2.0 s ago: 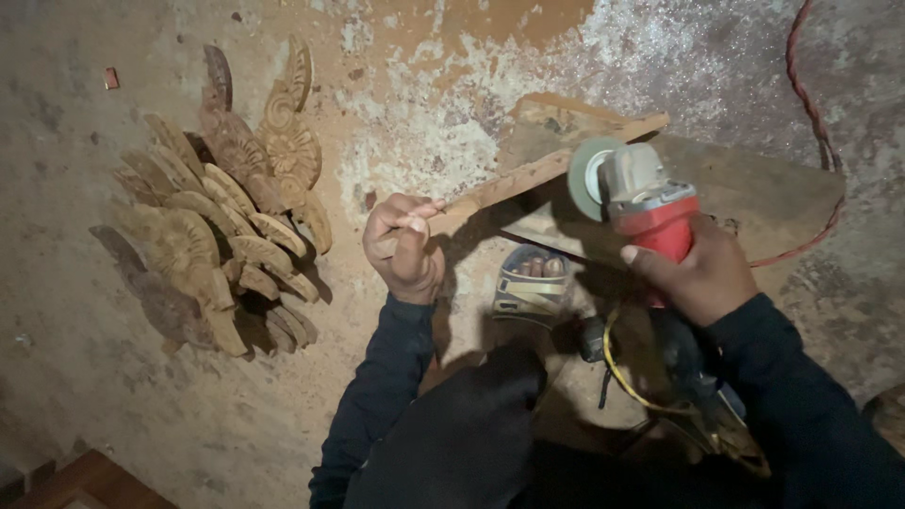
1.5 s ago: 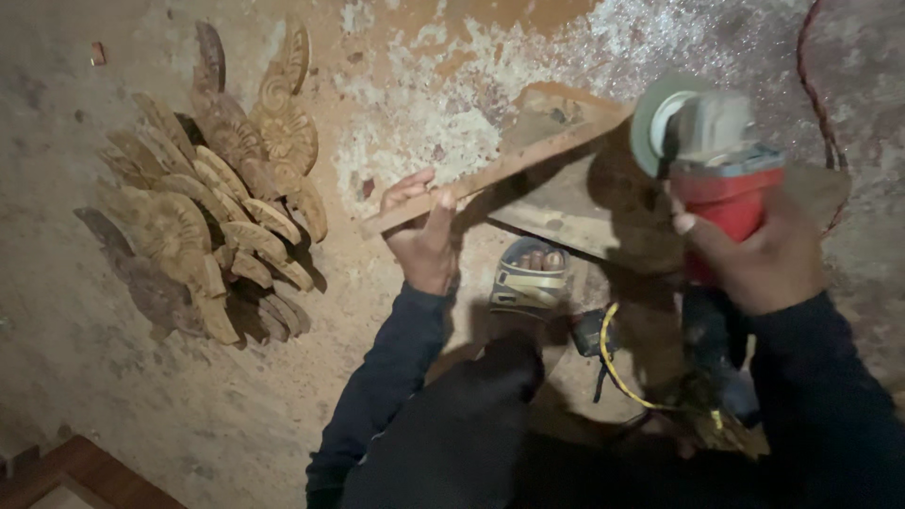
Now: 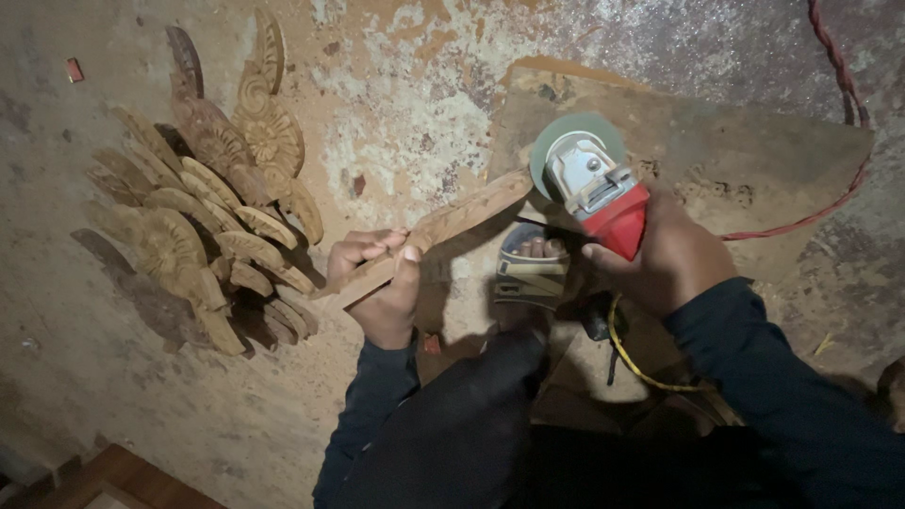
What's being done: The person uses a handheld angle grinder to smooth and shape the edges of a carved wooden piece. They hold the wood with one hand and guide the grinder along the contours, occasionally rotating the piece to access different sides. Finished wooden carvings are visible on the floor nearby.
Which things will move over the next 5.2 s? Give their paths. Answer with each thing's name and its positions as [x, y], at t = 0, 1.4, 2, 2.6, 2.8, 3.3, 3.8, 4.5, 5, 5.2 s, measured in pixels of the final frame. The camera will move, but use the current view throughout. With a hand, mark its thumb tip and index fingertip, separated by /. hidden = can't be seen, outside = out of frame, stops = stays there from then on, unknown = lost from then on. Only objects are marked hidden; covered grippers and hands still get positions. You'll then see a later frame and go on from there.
red angle grinder: [617, 223] [689, 199] [618, 224] [644, 215] [665, 209] [711, 180] [635, 201] [572, 226] [628, 206] [637, 195]
carved wooden piece: [438, 229] [457, 207] [426, 227] [429, 219] [439, 215] [409, 208] [424, 201] [404, 220] [422, 210] [420, 210]
left hand: [410, 244]/[381, 249] [392, 234]/[365, 238] [398, 237]/[368, 244] [395, 235]/[366, 240] [394, 233]/[365, 239] [338, 245]/[320, 245] [347, 255]/[330, 253] [352, 256]/[335, 254] [351, 255]/[335, 253] [344, 255]/[335, 250]
right hand: [594, 256]/[642, 191] [656, 222]/[693, 194] [594, 259]/[646, 195] [616, 245]/[669, 192] [634, 237]/[678, 210] [675, 200]/[712, 178] [605, 226]/[650, 184] [555, 254]/[596, 189] [598, 229]/[631, 201] [614, 214]/[647, 194]

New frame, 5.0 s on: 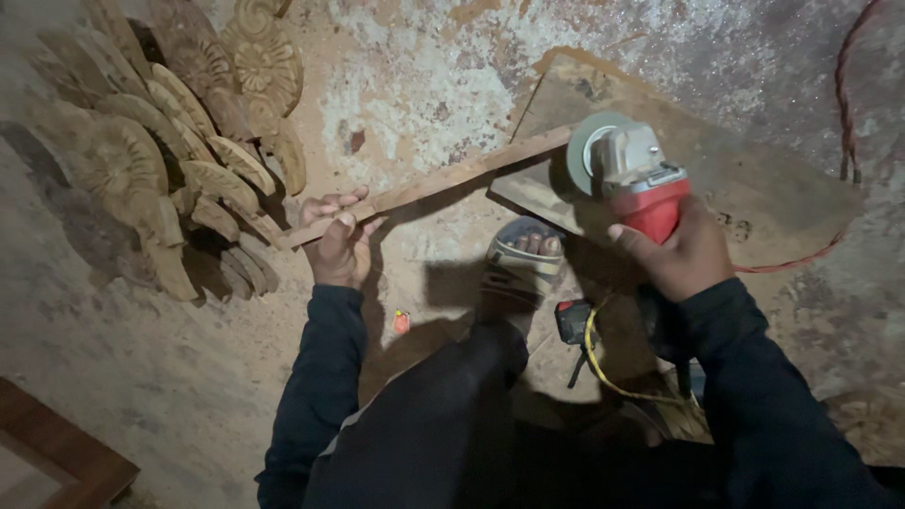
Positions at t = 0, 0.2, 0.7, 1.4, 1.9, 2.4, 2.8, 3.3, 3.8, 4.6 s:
red angle grinder: [649, 215] [658, 206] [708, 184] [718, 194] [733, 173] [772, 217] [715, 242] [646, 248] [641, 246] [667, 242]
carved wooden piece: [431, 182] [428, 181] [443, 175] [452, 166] [453, 177] [452, 160] [463, 170] [440, 179] [439, 173] [439, 166]
left hand: [348, 217]/[329, 211] [339, 215]/[328, 208] [382, 203]/[392, 210] [463, 214]/[431, 124] [464, 192]/[443, 158] [477, 166]/[473, 157] [498, 171]/[503, 142] [472, 158]/[482, 149] [480, 171]/[484, 152] [472, 168]/[477, 150]
right hand: [617, 233]/[651, 211] [633, 221]/[664, 206] [679, 202]/[700, 181] [682, 206]/[710, 187] [703, 200]/[714, 196] [725, 238]/[783, 200] [677, 266]/[733, 211] [611, 275]/[670, 207] [608, 274]/[661, 211] [626, 273]/[665, 215]

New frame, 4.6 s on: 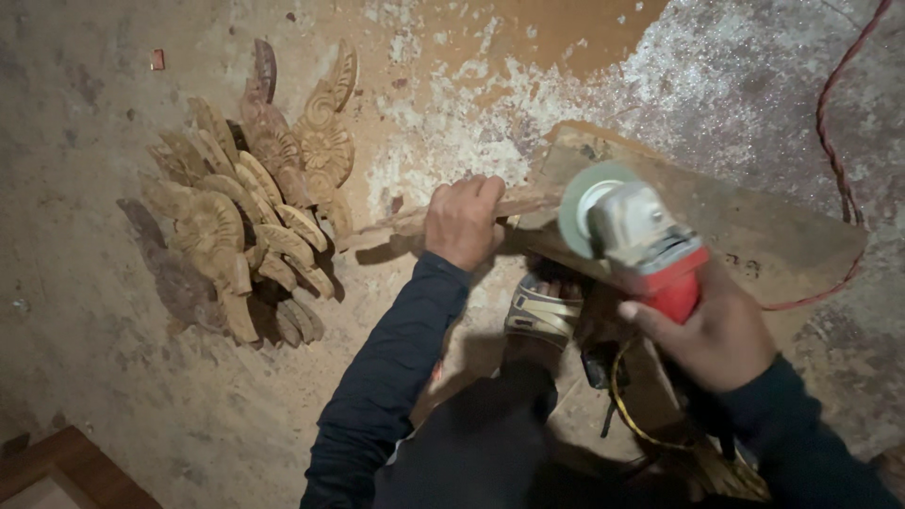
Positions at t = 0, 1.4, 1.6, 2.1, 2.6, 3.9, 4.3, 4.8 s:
red angle grinder: [667, 280] [643, 292] [630, 289] [676, 274] [672, 272] [728, 246] [771, 229] [775, 224]
carved wooden piece: [460, 215] [453, 219] [450, 218] [457, 217] [443, 230] [489, 199] [507, 193] [484, 202]
left hand: [489, 216]/[492, 200] [489, 207]/[492, 197] [485, 208]/[493, 198] [489, 219]/[494, 199] [489, 207]/[491, 203] [521, 204]/[525, 187] [542, 229]/[548, 196] outside
right hand: [630, 309]/[666, 255] [611, 319]/[662, 252] [602, 318]/[652, 248] [653, 301]/[673, 278] [635, 300]/[686, 258] [702, 260]/[717, 238] [742, 237]/[756, 214] [754, 239]/[762, 229]

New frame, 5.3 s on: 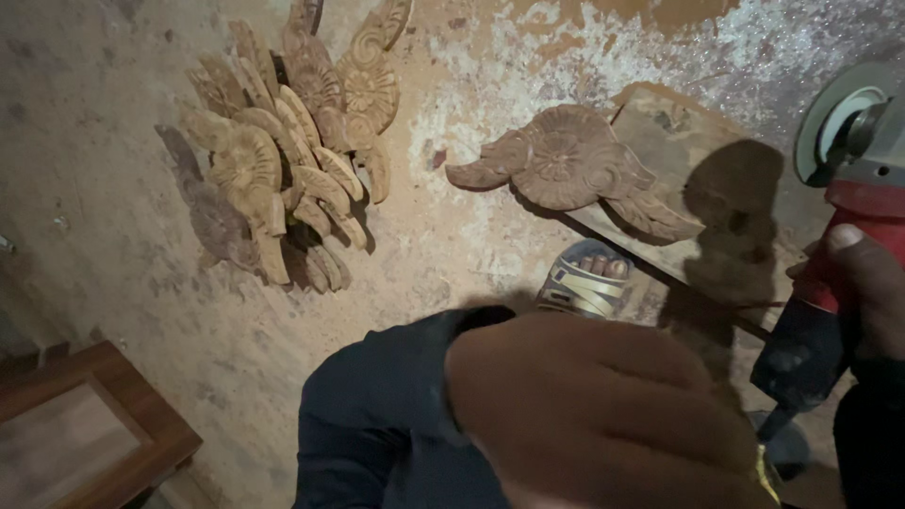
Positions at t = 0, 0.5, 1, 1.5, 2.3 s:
red angle grinder: [860, 226] [862, 225] [885, 222] [887, 218] [850, 236]
left hand: [647, 502]/[741, 490] [656, 359]/[658, 350] [534, 173]/[509, 115] [546, 174]/[524, 129] [533, 193]/[512, 178]
right hand: [836, 241]/[816, 255] [841, 231]/[817, 255] [856, 231]/[882, 202] [846, 232]/[866, 213] [809, 244]/[830, 224]

